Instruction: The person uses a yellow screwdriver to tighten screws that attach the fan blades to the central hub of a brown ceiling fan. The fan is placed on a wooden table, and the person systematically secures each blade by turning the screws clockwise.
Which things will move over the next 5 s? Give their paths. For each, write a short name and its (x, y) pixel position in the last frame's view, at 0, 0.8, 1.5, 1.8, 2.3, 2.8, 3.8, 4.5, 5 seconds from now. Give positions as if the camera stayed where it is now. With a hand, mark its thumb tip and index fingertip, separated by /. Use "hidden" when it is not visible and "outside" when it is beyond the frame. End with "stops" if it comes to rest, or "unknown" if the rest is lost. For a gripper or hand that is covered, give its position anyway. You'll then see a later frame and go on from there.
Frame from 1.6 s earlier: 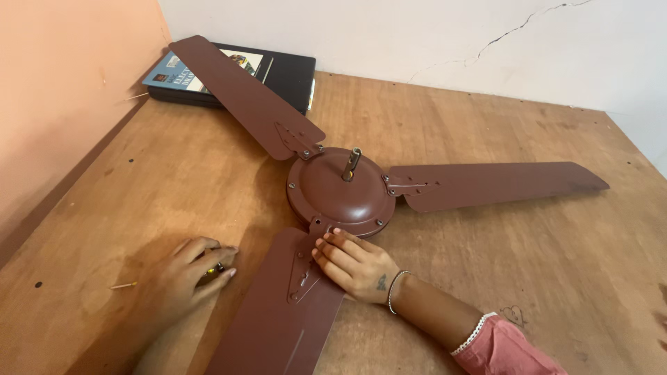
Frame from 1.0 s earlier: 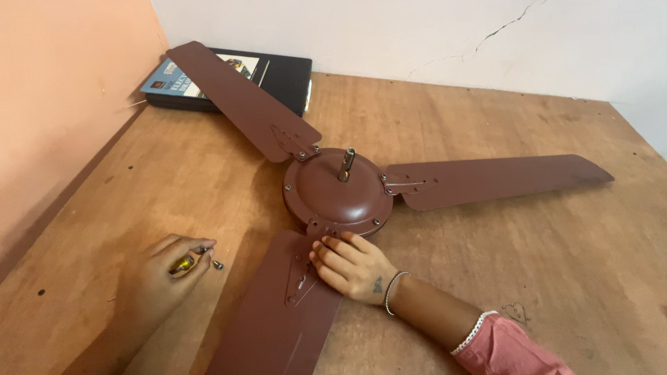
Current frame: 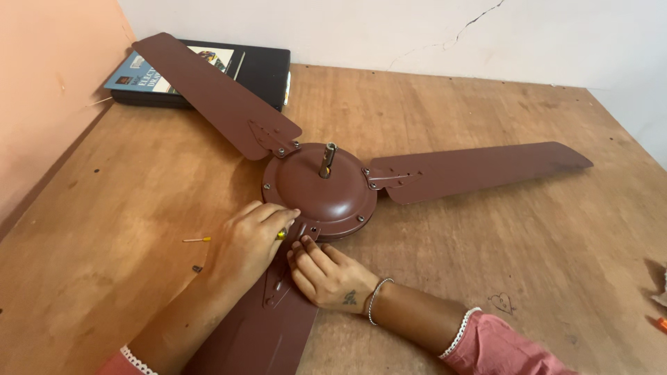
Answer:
yellow screwdriver: (266, 235) (264, 240) (262, 231) (230, 211) (250, 214) (265, 210) (283, 193) (291, 187) (287, 195)
left hand: (280, 228)/(292, 212) (282, 229)/(296, 217) (281, 225)/(288, 203) (237, 186)/(241, 193) (256, 188)/(255, 210) (277, 193)/(266, 197) (299, 188)/(290, 152) (299, 190)/(286, 151) (296, 192)/(279, 152)
right hand: (303, 270)/(297, 253) (323, 274)/(296, 253) (313, 256)/(299, 230) (316, 252)/(299, 231) (314, 254)/(299, 233) (317, 260)/(299, 233) (310, 228)/(308, 205) (291, 228)/(296, 206) (288, 230)/(296, 211)

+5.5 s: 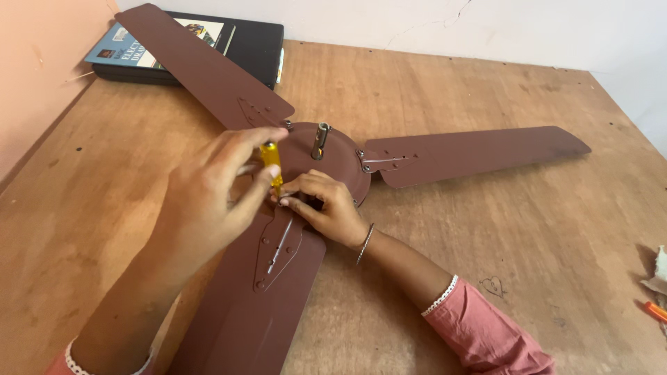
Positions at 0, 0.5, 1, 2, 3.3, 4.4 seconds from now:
yellow screwdriver: (273, 170) (277, 172) (271, 165) (264, 176) (268, 166) (260, 165)
left hand: (274, 168)/(279, 132) (283, 170)/(268, 145) (278, 165)/(264, 136) (285, 164)/(262, 142) (263, 162)/(265, 123) (274, 170)/(264, 124)
right hand: (284, 202)/(281, 192) (285, 201)/(287, 190) (297, 205)/(283, 190) (287, 207)/(285, 192) stops

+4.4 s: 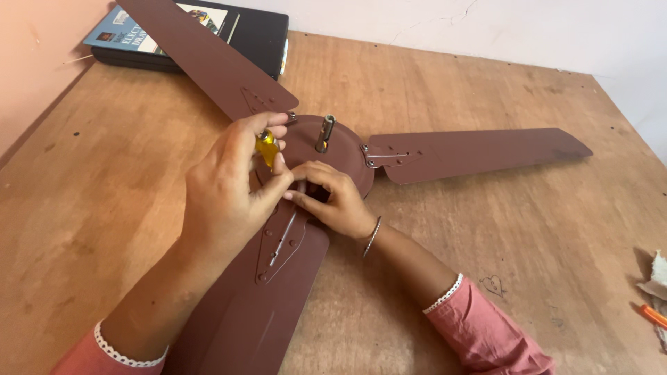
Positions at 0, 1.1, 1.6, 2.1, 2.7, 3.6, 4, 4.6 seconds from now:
yellow screwdriver: (272, 157) (290, 163) (285, 166) (280, 160) (281, 160) (273, 160) (290, 164) (285, 161)
left hand: (285, 162)/(278, 115) (297, 161)/(281, 124) (297, 159)/(280, 143) (297, 159)/(272, 134) (292, 163)/(281, 113) (286, 164)/(284, 113) (297, 180)/(308, 135) (294, 158)/(286, 118)

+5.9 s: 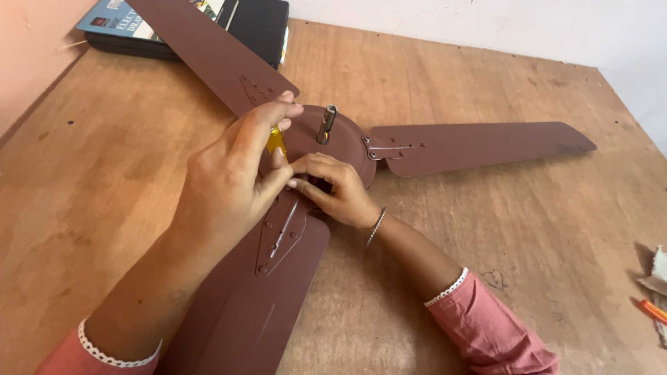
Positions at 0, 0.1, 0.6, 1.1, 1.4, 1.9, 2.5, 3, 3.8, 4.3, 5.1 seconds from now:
yellow screwdriver: (277, 146) (279, 148) (284, 152) (287, 158) (282, 161) (280, 152) (293, 152) (291, 154) (293, 150) (288, 154) (300, 150)
left hand: (284, 150)/(290, 108) (287, 157)/(288, 103) (304, 157)/(282, 122) (298, 167)/(298, 118) (309, 155)/(288, 129) (289, 144)/(287, 90) (316, 155)/(286, 110) (302, 155)/(298, 111) (304, 158)/(297, 112) (301, 147)/(290, 119) (322, 171)/(295, 89)
right hand: (293, 185)/(288, 172) (294, 184)/(290, 171) (289, 186)/(297, 172) (292, 187)/(288, 172) (290, 185)/(297, 170) (292, 186)/(288, 169) (294, 179)/(304, 167) (292, 195)/(290, 170) (293, 181)/(292, 158) (291, 187)/(287, 169) (302, 179)/(302, 165)

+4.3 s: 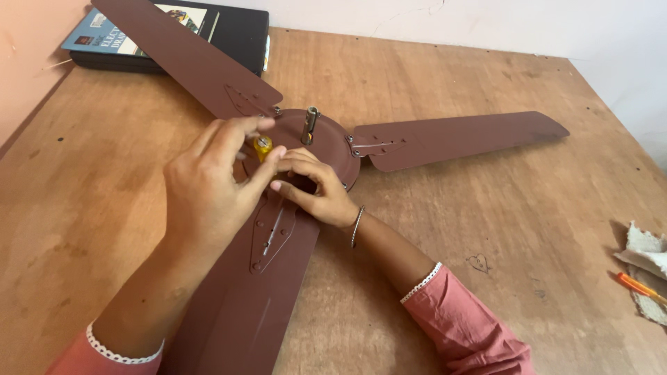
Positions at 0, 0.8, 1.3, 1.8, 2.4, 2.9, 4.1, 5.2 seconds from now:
yellow screwdriver: (266, 155) (277, 150) (279, 151) (271, 159) (274, 160) (279, 153) (275, 154) (275, 161)
left hand: (278, 148)/(264, 122) (299, 169)/(267, 94) (294, 154)/(266, 131) (290, 153)/(259, 148) (286, 161)/(272, 145) (281, 165)/(283, 109) (298, 160)/(276, 100) (282, 173)/(277, 148)
right hand: (275, 189)/(271, 171) (286, 180)/(285, 167) (281, 182)/(288, 171) (278, 185)/(288, 175) (280, 186)/(290, 178) (280, 188)/(279, 174) (277, 181)/(286, 172) (274, 185)/(285, 176)

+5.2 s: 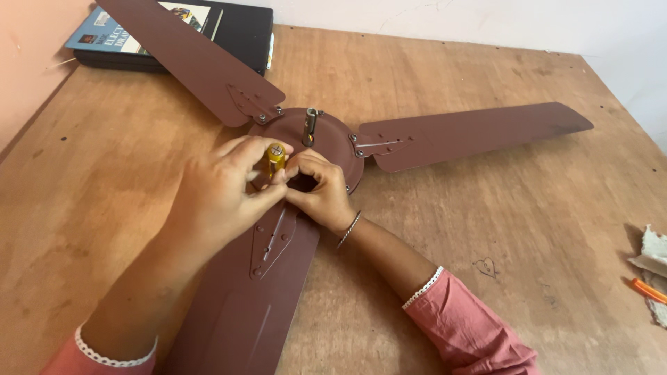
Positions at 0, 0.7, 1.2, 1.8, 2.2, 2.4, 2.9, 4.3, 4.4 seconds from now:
yellow screwdriver: (276, 164) (264, 159) (263, 156) (273, 156) (276, 155) (172, 152) (153, 255) (269, 204) (271, 206)
small metal screw: (174, 242) (174, 242) (174, 242) (174, 242) (174, 242) (174, 242) (177, 245) (294, 198) (295, 200)
left hand: (283, 176)/(279, 151) (279, 178)/(263, 125) (275, 153)/(255, 141) (273, 163)/(279, 119) (276, 163)/(283, 126) (190, 154)/(177, 107) (177, 254)/(183, 236) (288, 202)/(290, 188) (291, 207)/(292, 192)
right hand: (276, 187)/(287, 177) (277, 190)/(282, 178) (275, 189)/(279, 176) (275, 189)/(282, 177) (277, 191)/(279, 178) (277, 187)/(273, 176) (332, 224)/(322, 196) (307, 255)/(296, 237) (307, 258)/(296, 238)

